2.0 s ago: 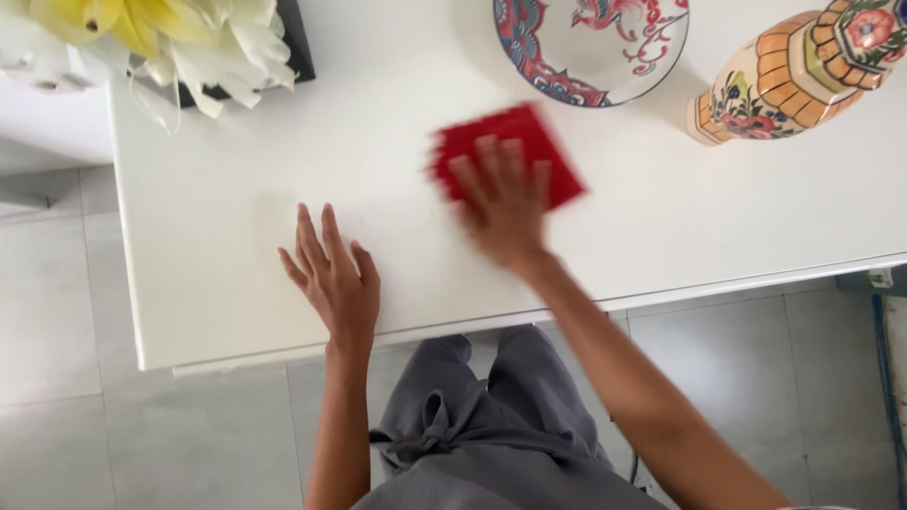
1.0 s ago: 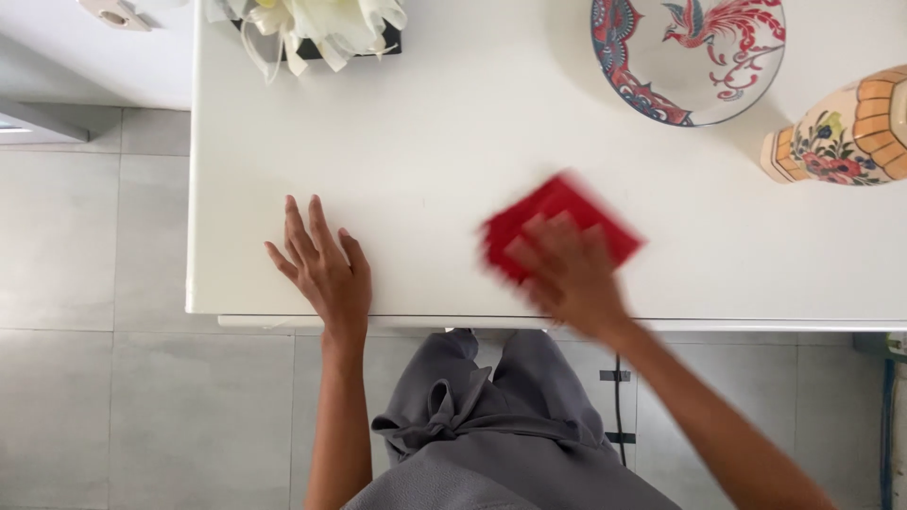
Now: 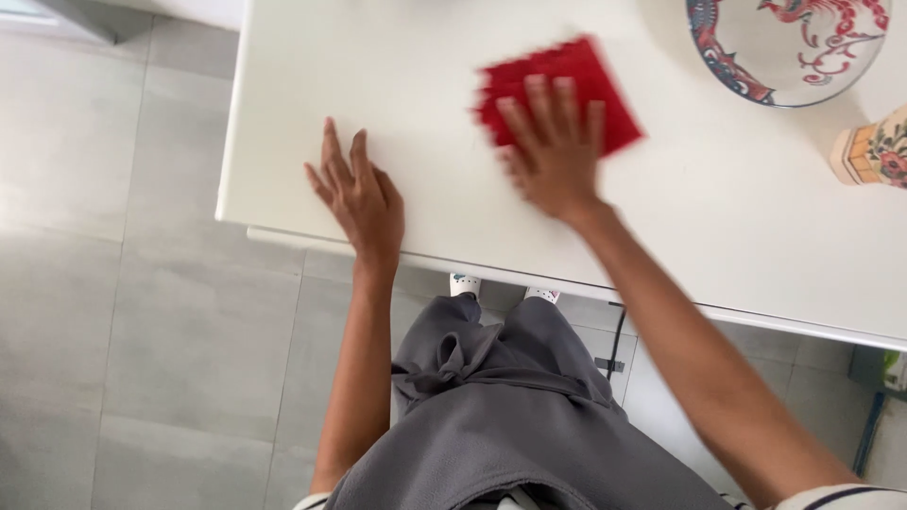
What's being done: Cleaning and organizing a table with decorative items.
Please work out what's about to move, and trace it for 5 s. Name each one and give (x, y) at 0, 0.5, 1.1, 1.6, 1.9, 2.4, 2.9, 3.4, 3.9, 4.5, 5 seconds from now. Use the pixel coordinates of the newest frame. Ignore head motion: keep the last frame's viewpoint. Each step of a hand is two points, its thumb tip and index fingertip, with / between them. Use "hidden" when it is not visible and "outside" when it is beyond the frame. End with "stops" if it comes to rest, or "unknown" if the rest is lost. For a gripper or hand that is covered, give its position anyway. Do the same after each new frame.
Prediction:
red cloth with zigzag edges: (558, 105) (617, 140) (471, 217) (475, 170) (487, 174) (390, 222) (609, 255) (344, 192) (708, 203) (712, 197) (497, 219)
left hand: (366, 167)/(364, 135) (373, 162)/(369, 134) (317, 184)/(308, 155) (458, 175)/(415, 94) (393, 201)/(416, 184) (318, 194)/(280, 163) (283, 212)/(242, 186) (288, 213)/(242, 190) (444, 153)/(430, 115) (551, 180)/(558, 147) (430, 116)/(419, 77)
right hand: (506, 150)/(508, 102) (560, 195)/(562, 143) (512, 215)/(513, 168) (497, 146)/(491, 128) (505, 256)/(512, 213) (351, 253)/(342, 189) (573, 277)/(582, 216) (307, 228)/(294, 159) (675, 189)/(720, 151) (690, 193)/(743, 157) (467, 258)/(461, 206)

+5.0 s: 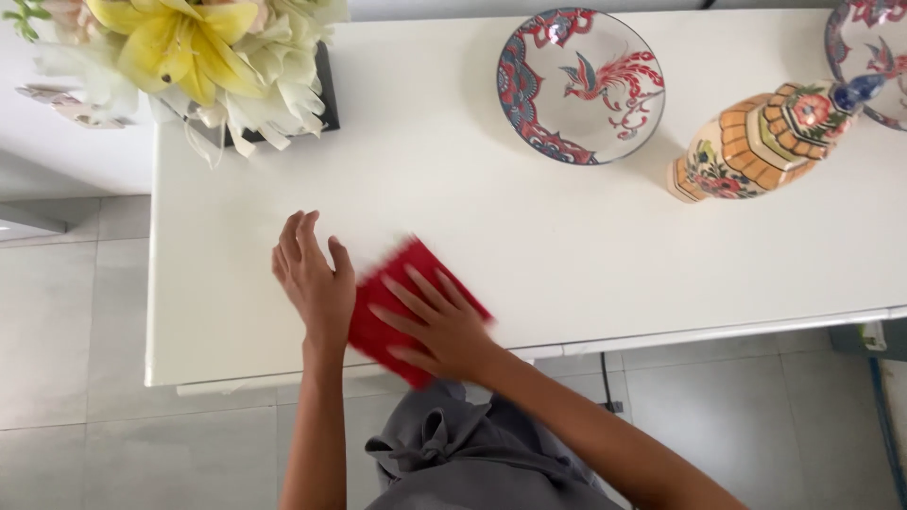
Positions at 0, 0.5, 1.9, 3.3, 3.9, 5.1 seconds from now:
red cloth with zigzag edges: (415, 312) (408, 215) (448, 64) (446, 267) (454, 271) (606, 241)
left hand: (333, 241)/(315, 213) (325, 262)/(316, 221) (306, 274)/(329, 230) (203, 331)/(150, 325) (201, 331)/(158, 322) (333, 273)/(315, 246)
right hand: (395, 354)/(379, 309) (393, 247)/(386, 204) (424, 70)/(444, 35) (435, 283)/(444, 238) (462, 293)/(460, 247) (580, 240)/(604, 206)

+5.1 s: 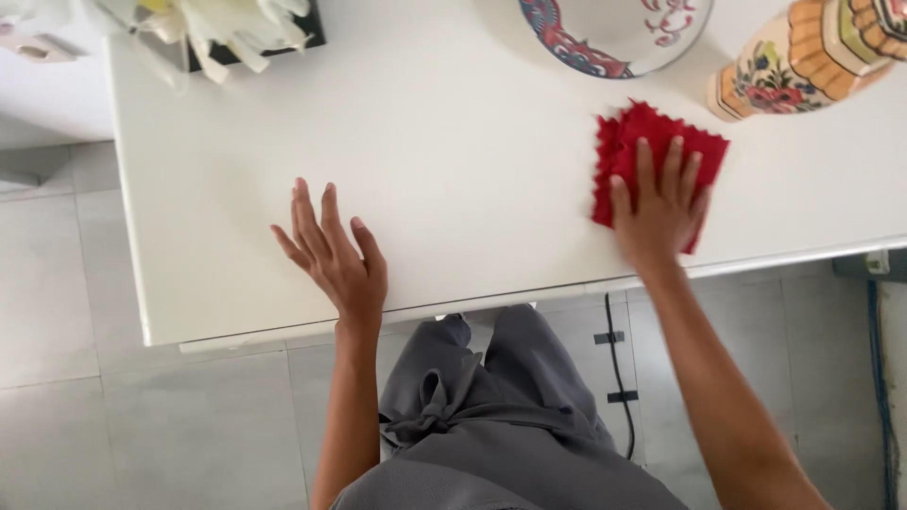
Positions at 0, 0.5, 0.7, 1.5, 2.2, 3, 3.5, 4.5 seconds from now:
red cloth with zigzag edges: (656, 176) (547, 226) (737, 214) (672, 253) stops
orange floral ceramic vase with lid: (794, 60) (794, 60) (794, 60) (794, 60) (798, 116) (816, 144) (668, 137) outside
left hand: (348, 218)/(327, 187) (378, 207)/(360, 175) (422, 207)/(406, 175) (564, 215)/(562, 190) (703, 178)/(692, 93) (729, 212)/(710, 117) (615, 210)/(567, 119) (472, 69)/(412, 7)
right hand: (615, 179)/(643, 140) (498, 263)/(497, 215) (670, 231)/(699, 192) (717, 183)/(784, 156) (735, 162)/(872, 107) (746, 204)/(893, 103) (625, 209)/(725, 60) (463, 66)/outside

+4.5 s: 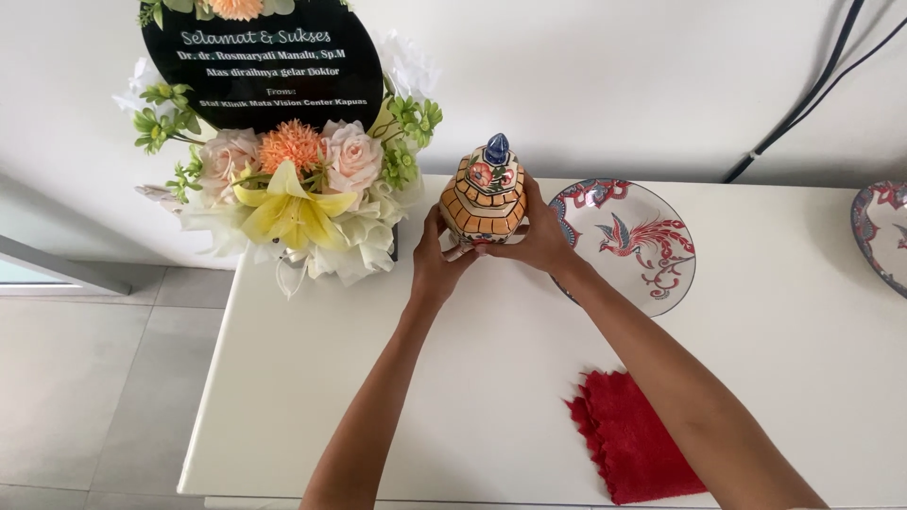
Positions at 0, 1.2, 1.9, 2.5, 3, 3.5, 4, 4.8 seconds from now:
red cloth with zigzag edges: (645, 435) (645, 435) (645, 435) (645, 435) (620, 400) (682, 385) (808, 448) (783, 498)
left hand: (486, 247)/(447, 201) (487, 250)/(446, 205) (481, 252)/(431, 203) (499, 307)/(495, 306) (564, 382)/(555, 363) (651, 409)/(634, 386) (655, 371)/(634, 353) (661, 414)/(639, 389)
right hand: (478, 249)/(510, 168) (481, 252)/(511, 170) (485, 254)/(535, 161) (637, 279)/(631, 273) (594, 370)/(593, 365) (710, 345)/(708, 343) (863, 325)/(864, 326) (839, 397)/(821, 391)

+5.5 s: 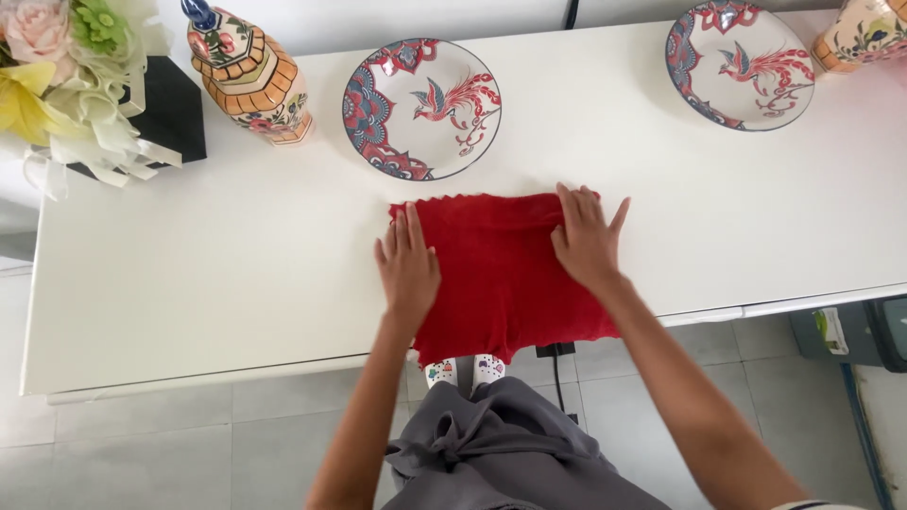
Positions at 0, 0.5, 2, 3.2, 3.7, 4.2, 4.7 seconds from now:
red cloth with zigzag edges: (503, 276) (527, 213) (506, 255) (441, 287) (431, 264) (438, 263) (532, 254)
left hand: (434, 244)/(411, 205) (414, 233)/(407, 219) (494, 248)/(472, 210) (442, 312)/(418, 275) (429, 265)/(401, 228) (424, 269)/(392, 236) (499, 257)/(473, 220)
right hand: (560, 229)/(561, 187) (648, 205)/(642, 188) (522, 241)/(549, 200) (461, 315)/(465, 275) (450, 266)/(459, 224) (447, 264)/(447, 224) (519, 248)/(544, 206)

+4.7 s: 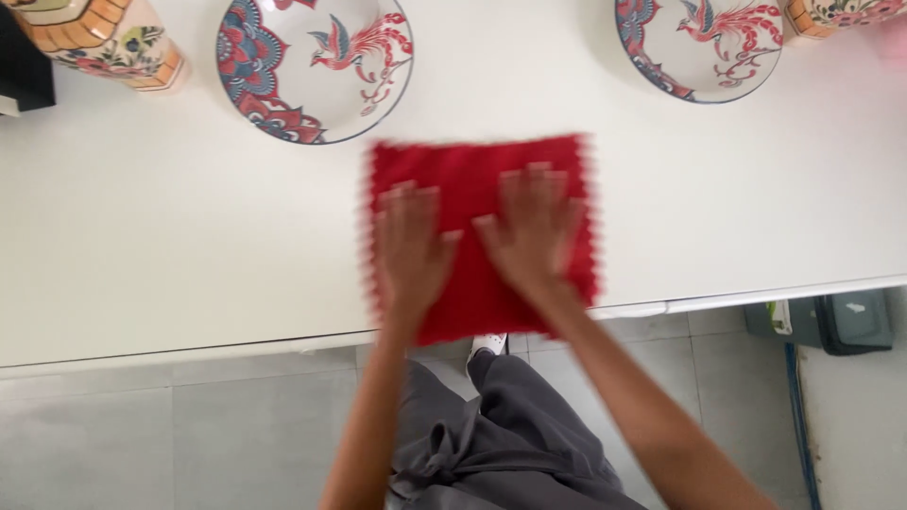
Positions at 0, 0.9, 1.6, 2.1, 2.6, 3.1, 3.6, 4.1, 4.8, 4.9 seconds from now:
red cloth with zigzag edges: (482, 238) (505, 256) (513, 256) (478, 232) (442, 214) (467, 230) (406, 261) (379, 213) (428, 218) (423, 217)
left hand: (456, 232)/(426, 188) (478, 266)/(451, 223) (486, 269)/(455, 226) (445, 237)/(412, 196) (406, 206)/(367, 167) (434, 215)/(402, 170) (386, 269)/(341, 228) (354, 203)/(311, 160) (396, 224)/(362, 182) (387, 243)/(357, 202)
right hand: (480, 222)/(510, 174) (507, 268)/(518, 217) (519, 268)/(526, 216) (481, 240)/(490, 186) (436, 197)/(447, 143) (467, 208)/(487, 159) (418, 267)/(423, 214) (381, 212)/(388, 159) (476, 193)/(503, 158) (514, 214)/(550, 190)

